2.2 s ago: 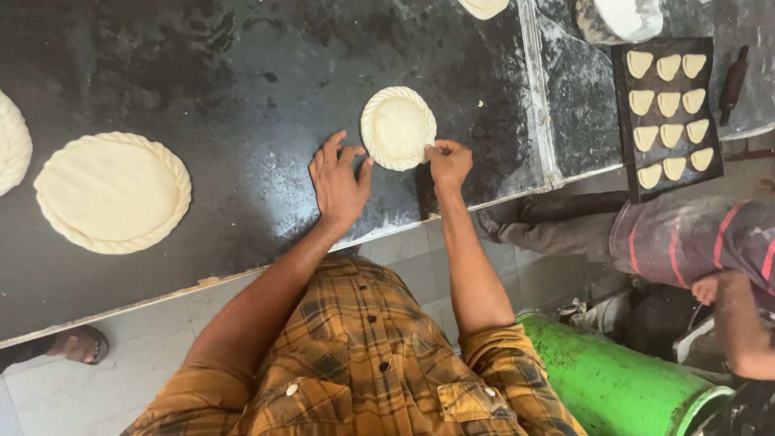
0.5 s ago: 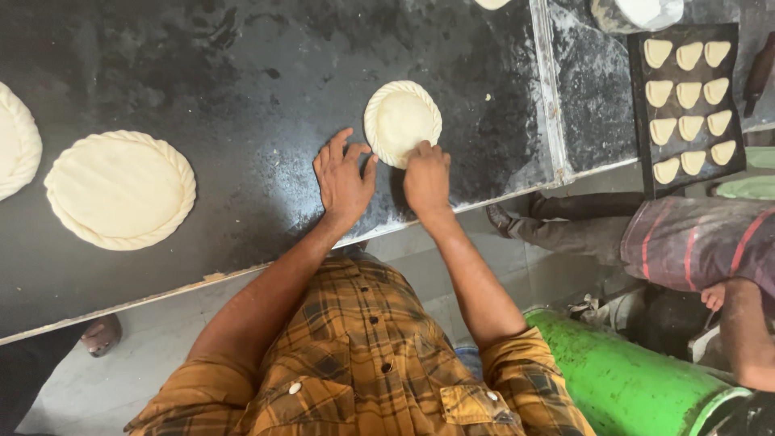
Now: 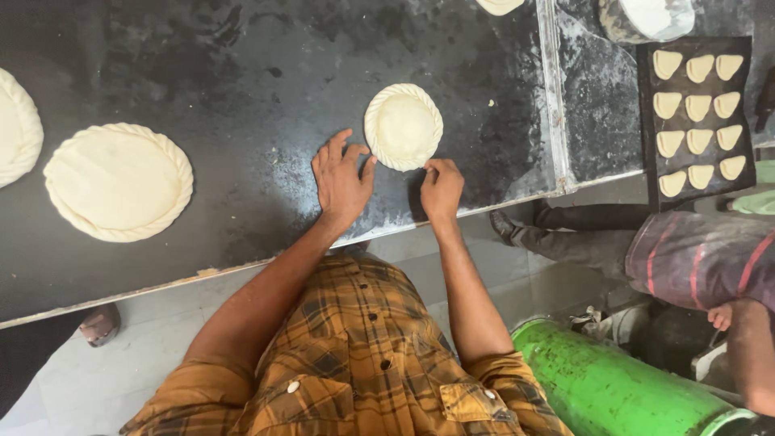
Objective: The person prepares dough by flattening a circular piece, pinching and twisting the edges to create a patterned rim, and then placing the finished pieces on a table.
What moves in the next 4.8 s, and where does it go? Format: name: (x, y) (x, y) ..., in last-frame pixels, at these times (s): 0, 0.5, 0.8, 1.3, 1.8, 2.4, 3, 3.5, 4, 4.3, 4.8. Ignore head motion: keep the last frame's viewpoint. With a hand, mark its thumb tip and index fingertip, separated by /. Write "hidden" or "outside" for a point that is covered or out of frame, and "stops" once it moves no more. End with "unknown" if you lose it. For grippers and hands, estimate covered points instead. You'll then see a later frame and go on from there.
left hand: (372, 163)/(364, 153) (376, 165)/(368, 155) (378, 164)/(370, 155) (379, 164)/(372, 152) (413, 195)/(411, 133) (321, 139)/(310, 114) (330, 160)/(324, 147) (328, 157)/(326, 146) (338, 162)/(331, 151) (345, 165)/(336, 153) (356, 166)/(344, 153)
right hand: (433, 170)/(427, 165) (446, 163)/(439, 157) (433, 173)/(427, 166) (422, 166)/(415, 163) (384, 212)/(411, 135) (375, 194)/(405, 118) (346, 178)/(380, 101) (337, 201)/(365, 125) (363, 192)/(404, 125) (377, 166)/(419, 109) (369, 160)/(398, 97)

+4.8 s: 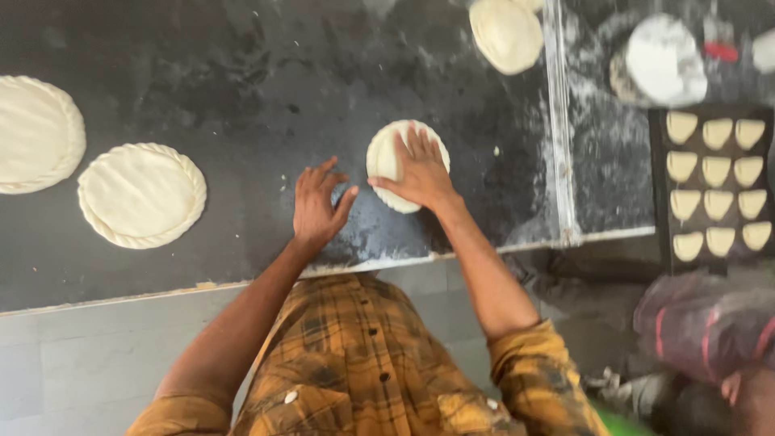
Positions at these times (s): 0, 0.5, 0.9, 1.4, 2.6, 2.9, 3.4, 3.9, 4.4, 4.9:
round dough pie with fully crimped rim: (408, 165) (408, 168) (413, 167) (408, 137) (63, 57) (29, 56) (9, 76) hidden hidden hidden
round layered dough pie: (506, 34) (506, 34) (506, 34) (506, 34) (506, 34) (506, 34) (506, 34) (506, 34) outside outside
left hand: (354, 191)/(343, 178) (389, 152)/(371, 124) (407, 151)/(397, 128) (376, 163)/(374, 108) (38, 66)/outside (5, 161)/outside (134, 106)/(118, 96) (341, 105)/(340, 100) outside outside
right hand: (367, 186)/(397, 130) (436, 142)/(452, 122) (424, 148)/(437, 133) (422, 140)/(422, 83) (89, 46)/outside (71, 134)/(19, 74) (194, 108)/(164, 60) (467, 90)/(472, 75) outside outside

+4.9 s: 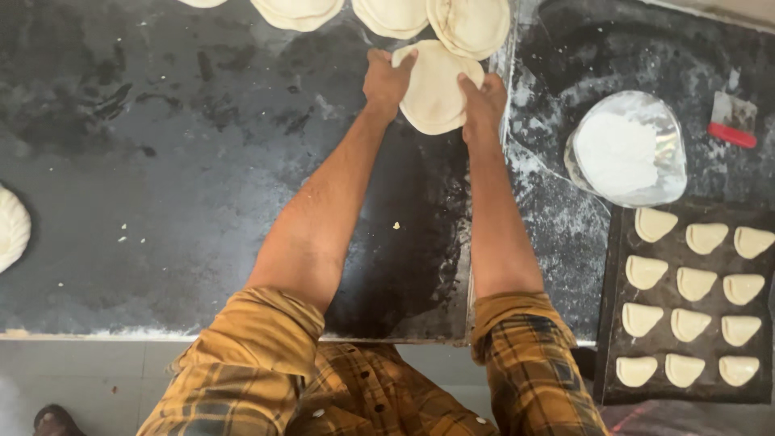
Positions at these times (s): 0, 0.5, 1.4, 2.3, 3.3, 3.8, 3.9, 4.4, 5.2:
round layered dough pie: (436, 86) (338, 204) (299, 232) (294, 230) (305, 217) (295, 216) (303, 213) (308, 208) (306, 204)
left hand: (415, 53)/(389, 56) (313, 169)/(319, 169) (305, 239)/(300, 198) (306, 235)/(291, 190) (292, 256)/(280, 219) (283, 218)/(273, 188) (295, 208)/(293, 184) (346, 191)/(348, 192) (258, 182)/(257, 162)
right hand: (460, 76)/(473, 80) (376, 188)/(389, 177) (310, 233)/(326, 188) (311, 301)/(321, 238) (321, 299)/(324, 245) (355, 212)/(365, 197) (357, 203)/(364, 192) (355, 205)/(358, 196) (346, 228)/(347, 211)

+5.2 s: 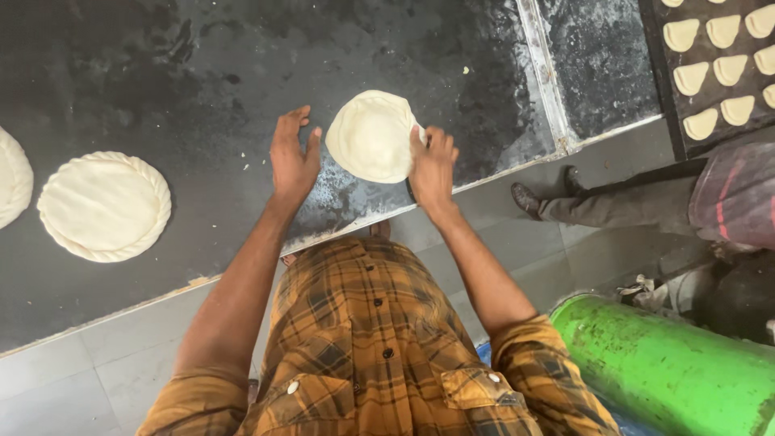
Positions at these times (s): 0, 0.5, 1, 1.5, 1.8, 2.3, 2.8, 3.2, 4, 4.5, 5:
round layered dough pie: (374, 136) (374, 137) (377, 140) (376, 137) (377, 132) (375, 133) (372, 143) (370, 139) (376, 142) (374, 131) (374, 98)
left hand: (317, 133)/(308, 111) (325, 135)/(314, 118) (330, 138)/(319, 121) (330, 139)/(320, 121) (331, 137)/(322, 119) (333, 138)/(323, 120) (333, 144)/(325, 127) (332, 145)/(325, 129) (371, 113)/(352, 92) (377, 117)/(364, 62) (333, 117)/(307, 103)
right hand: (418, 148)/(412, 130) (418, 136)/(419, 128) (419, 150)/(424, 138) (423, 154)/(430, 139) (416, 168)/(413, 152) (414, 162)/(417, 156) (409, 172)/(417, 165) (406, 181)/(407, 170) (419, 159)/(429, 147) (394, 134)/(416, 121) (416, 79)/(417, 66)

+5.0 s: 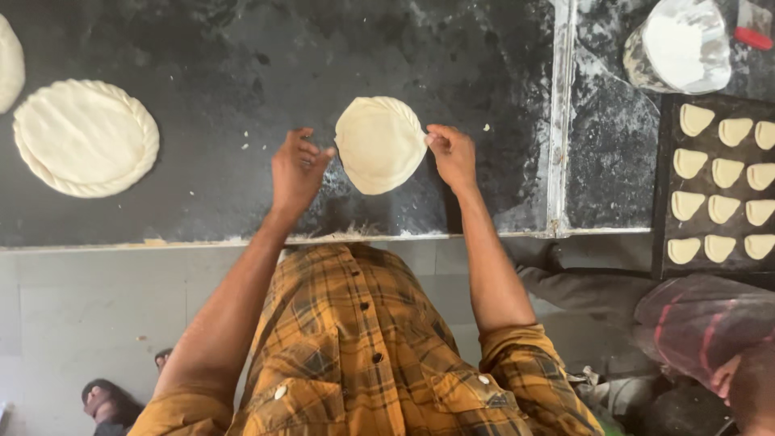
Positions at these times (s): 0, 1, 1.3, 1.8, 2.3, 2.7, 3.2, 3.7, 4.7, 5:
round layered dough pie: (380, 144) (382, 142) (381, 141) (383, 142) (384, 142) (384, 144) (384, 141) (389, 143) (388, 142) (292, 106)
left hand: (334, 155)/(313, 134) (338, 153)/(328, 140) (339, 154)/(329, 143) (342, 156)/(332, 145) (344, 157)/(335, 147) (344, 157)/(337, 151) (347, 156)/(340, 151) (351, 160)/(348, 156) (387, 131)/(389, 99) (272, 92)/(255, 66)
right hand: (424, 140)/(429, 128) (421, 151)/(428, 144) (423, 169)/(418, 152) (413, 176)/(417, 159) (416, 164)/(424, 163) (417, 179)/(426, 166) (404, 190)/(405, 170) (410, 175)/(416, 173) (390, 148)/(419, 130) (306, 97)/(317, 57)

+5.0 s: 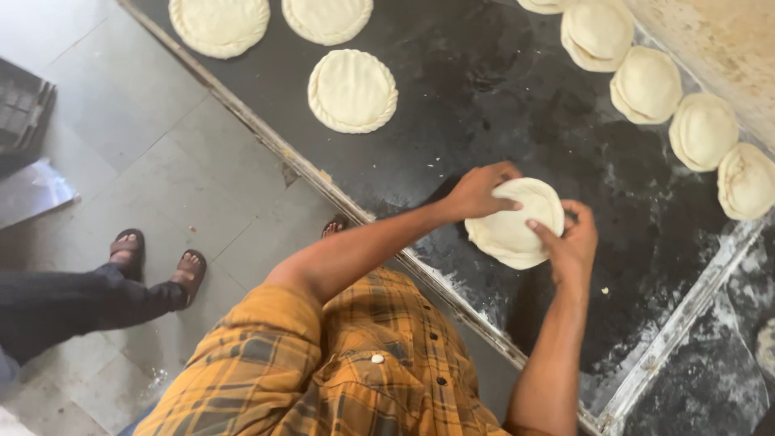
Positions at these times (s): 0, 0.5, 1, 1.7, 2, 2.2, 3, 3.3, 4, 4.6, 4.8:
round layered dough pie: (516, 223) (482, 213) (461, 212) (467, 214) (471, 215) stops
left hand: (518, 209)/(516, 183) (445, 181)/(441, 166) (453, 186)/(448, 173) (460, 185)/(455, 177) (463, 184)/(456, 177) (464, 183)/(456, 180) (466, 185)/(458, 182) stops
right hand: (530, 226)/(558, 207) (519, 218)/(522, 212) (489, 212)/(496, 203) (501, 222)/(498, 211) (511, 226)/(511, 213) (497, 221)/(505, 213) (501, 231)/(503, 226) (503, 247)/(496, 231) (498, 251)/(496, 238) (488, 256)/(489, 244) (493, 251)/(501, 250)

